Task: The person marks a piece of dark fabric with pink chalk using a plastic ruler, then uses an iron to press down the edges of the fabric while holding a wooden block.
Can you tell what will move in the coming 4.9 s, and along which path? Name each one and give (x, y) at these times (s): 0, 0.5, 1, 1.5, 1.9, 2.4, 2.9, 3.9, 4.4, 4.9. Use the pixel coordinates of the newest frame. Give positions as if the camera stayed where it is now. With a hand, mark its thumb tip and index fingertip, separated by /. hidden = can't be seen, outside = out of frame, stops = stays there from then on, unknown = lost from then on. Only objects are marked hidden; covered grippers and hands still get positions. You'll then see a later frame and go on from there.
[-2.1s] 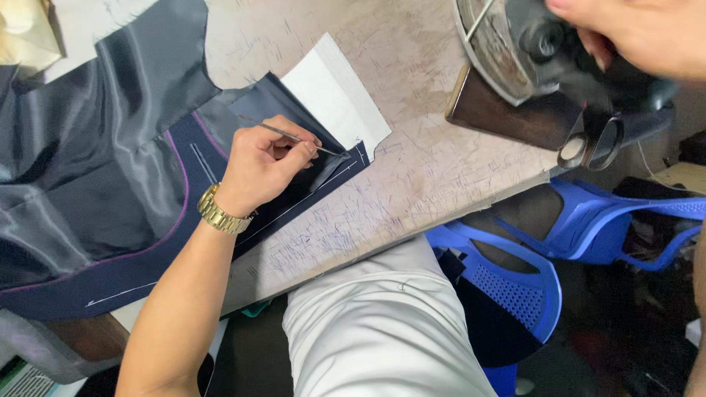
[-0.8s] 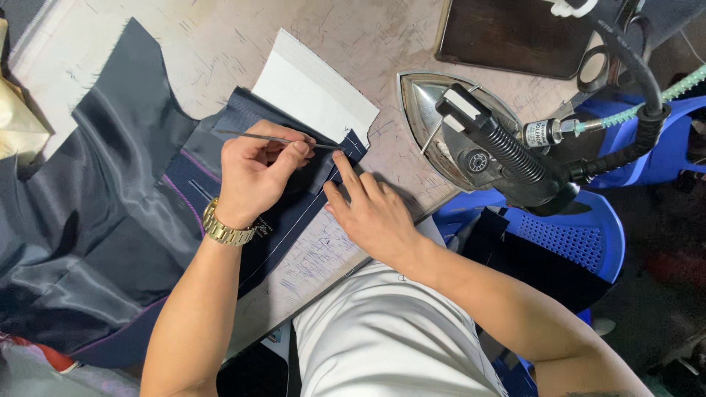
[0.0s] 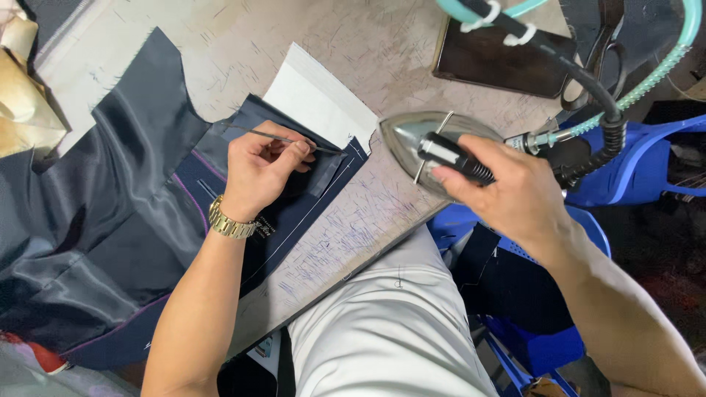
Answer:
steam iron: (463, 163) (427, 168) (424, 169) (422, 178) (433, 163) (414, 170) (426, 188) outside outside outside
thin metal rod: (282, 139) (280, 136) (275, 142) (271, 144) (266, 149) (264, 163) (263, 161) (222, 228) stops
left hand: (306, 142)/(307, 144) (304, 142)/(306, 144) (298, 147)/(301, 151) (296, 150)/(298, 153) (295, 155)/(297, 159) (292, 169)/(294, 172) (292, 167)/(293, 170) (379, 177)/(346, 156) (362, 177)/(321, 179) (444, 140)/(420, 122)
right hand: (440, 170)/(456, 140) (391, 198)/(418, 166) (384, 203)/(416, 170) (383, 221)/(411, 183) (397, 203)/(428, 170) (375, 218)/(401, 176) (390, 237)/(413, 197) outside outside (457, 54)/(456, 42)

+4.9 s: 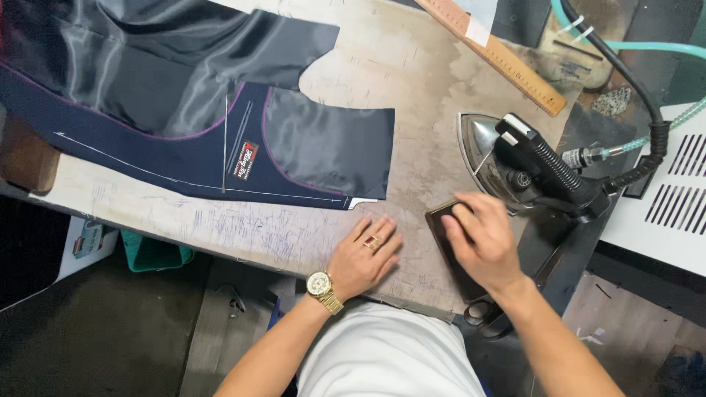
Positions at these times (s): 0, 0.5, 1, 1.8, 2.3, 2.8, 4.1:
steam iron: (527, 165) (527, 165) (527, 165) (527, 165) (527, 165) hidden (320, 288)
dark lined jacket panel: (199, 94) (199, 94) (199, 94) (210, 87) stops
left hand: (396, 252)/(396, 228) (386, 239)/(389, 222) (383, 240)/(391, 229) (298, 171)/(304, 158) (291, 197)/(306, 189) (294, 213)/(309, 201) (286, 207)/(304, 192)
right hand: (449, 216)/(455, 210) (390, 227)/(387, 217) (421, 229)/(418, 220) (318, 224)/(316, 213) (533, 212)/(565, 195) unknown

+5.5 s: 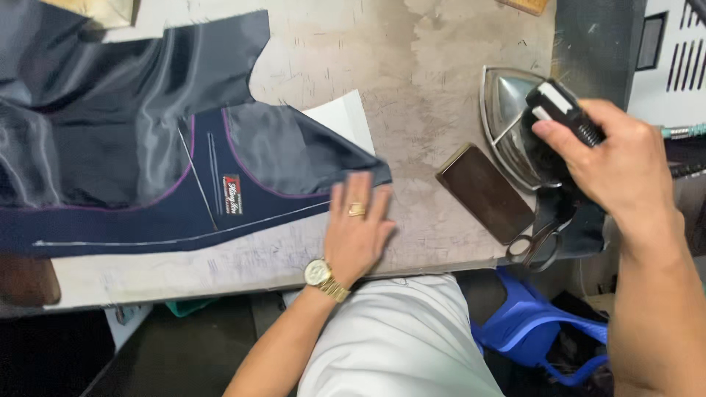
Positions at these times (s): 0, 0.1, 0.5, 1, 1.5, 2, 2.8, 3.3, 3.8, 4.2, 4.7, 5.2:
steam iron: (543, 130) (537, 104) (535, 97) (544, 102) stops
thin metal rod: (196, 174) (196, 174) (196, 174) (196, 174) (205, 166) (328, 34) (295, 5) stops
left hand: (391, 225)/(381, 192) (427, 235)/(424, 205) (425, 220)/(408, 190) (415, 211)/(402, 191) (210, 204)/(208, 210) (309, 57)/(305, 64) (310, 155)/(326, 148) (319, 143)/(338, 139) (374, 103)/(389, 108) (333, 113)/(348, 116) (276, 175)/(287, 167) (363, 201)/(357, 173)
right hand: (540, 132)/(562, 111) (537, 100)/(556, 82) (528, 83)/(544, 75) (563, 146)/(565, 131) (398, 212)/(398, 200) (386, 222)/(384, 213) (397, 217)/(403, 211) (313, 215)/(317, 208) (343, 219)/(345, 214) (386, 206)/(392, 202) (403, 189)/(400, 179) (409, 191)/(404, 187)

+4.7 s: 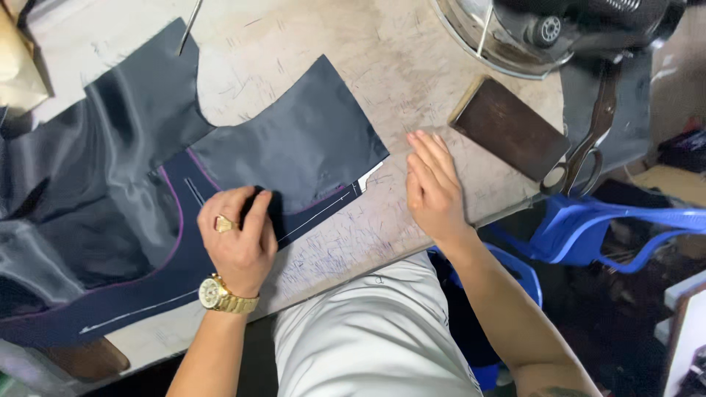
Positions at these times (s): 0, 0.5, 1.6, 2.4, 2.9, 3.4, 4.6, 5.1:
clear plastic curved ruler: hidden hidden hidden hidden (297, 169) (366, 169) (380, 171) (385, 168)
left hand: (264, 203)/(272, 192) (367, 192)/(350, 167) (281, 174)/(276, 155) outside (212, 253)/(218, 235) (289, 219)/(305, 205) (323, 216)/(346, 194) (325, 214)/(348, 192)
right hand: (406, 167)/(399, 158) (413, 168)/(406, 166) (424, 169)/(417, 162) (387, 182)/(383, 172) unknown

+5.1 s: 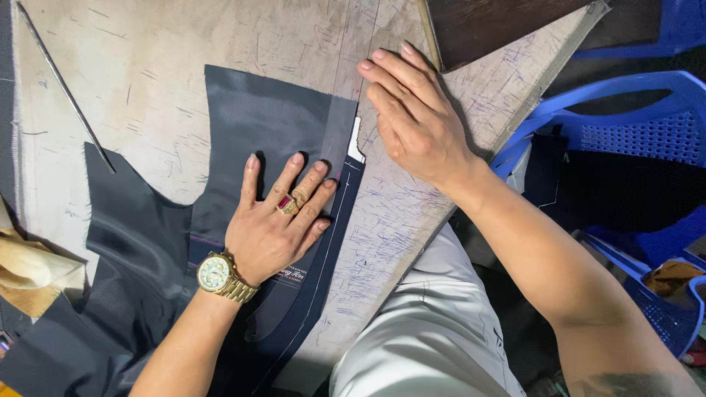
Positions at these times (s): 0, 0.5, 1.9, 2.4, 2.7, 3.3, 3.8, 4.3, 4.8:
clear plastic curved ruler: (336, 138) (337, 137) (252, 278) (252, 278) (252, 278) (342, 161) (348, 109) stops
pink tailor's chalk: hidden hidden outside outside outside (402, 195) (449, 129) (417, 128) (409, 131)
left hand: (331, 218)/(335, 181) (328, 211)/(335, 181) outside outside outside (325, 187)/(332, 167) (343, 174)/(345, 126) (335, 182)/(346, 134) (336, 180)/(347, 132)
right hand: (382, 94)/(364, 82) (386, 93)/(363, 82) (353, 134)/(337, 109) (365, 177)/(345, 152) (379, 227)/(372, 219) (397, 200)/(391, 207) (443, 137)/(434, 136) (406, 137)/(407, 132) (407, 136)/(402, 125)

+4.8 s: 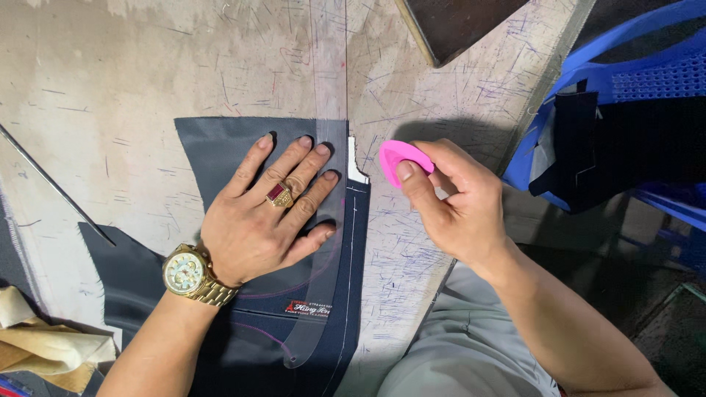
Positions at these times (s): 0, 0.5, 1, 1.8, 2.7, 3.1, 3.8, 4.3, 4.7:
pink tailor's chalk: (405, 161) (396, 162) (399, 162) (369, 262) (383, 223) stops
left hand: (336, 229)/(338, 175) (335, 226)/(336, 174) (334, 226)/(337, 172) (329, 217)/(337, 170) (331, 245)/(329, 192) (335, 248)/(330, 195) (338, 239)/(337, 182) (338, 236)/(337, 180) (339, 231)/(336, 179)
right hand: (405, 165)/(397, 152) (397, 167)/(397, 153) (400, 168)/(402, 152) (375, 272)/(385, 266) (386, 233)/(388, 227) stops

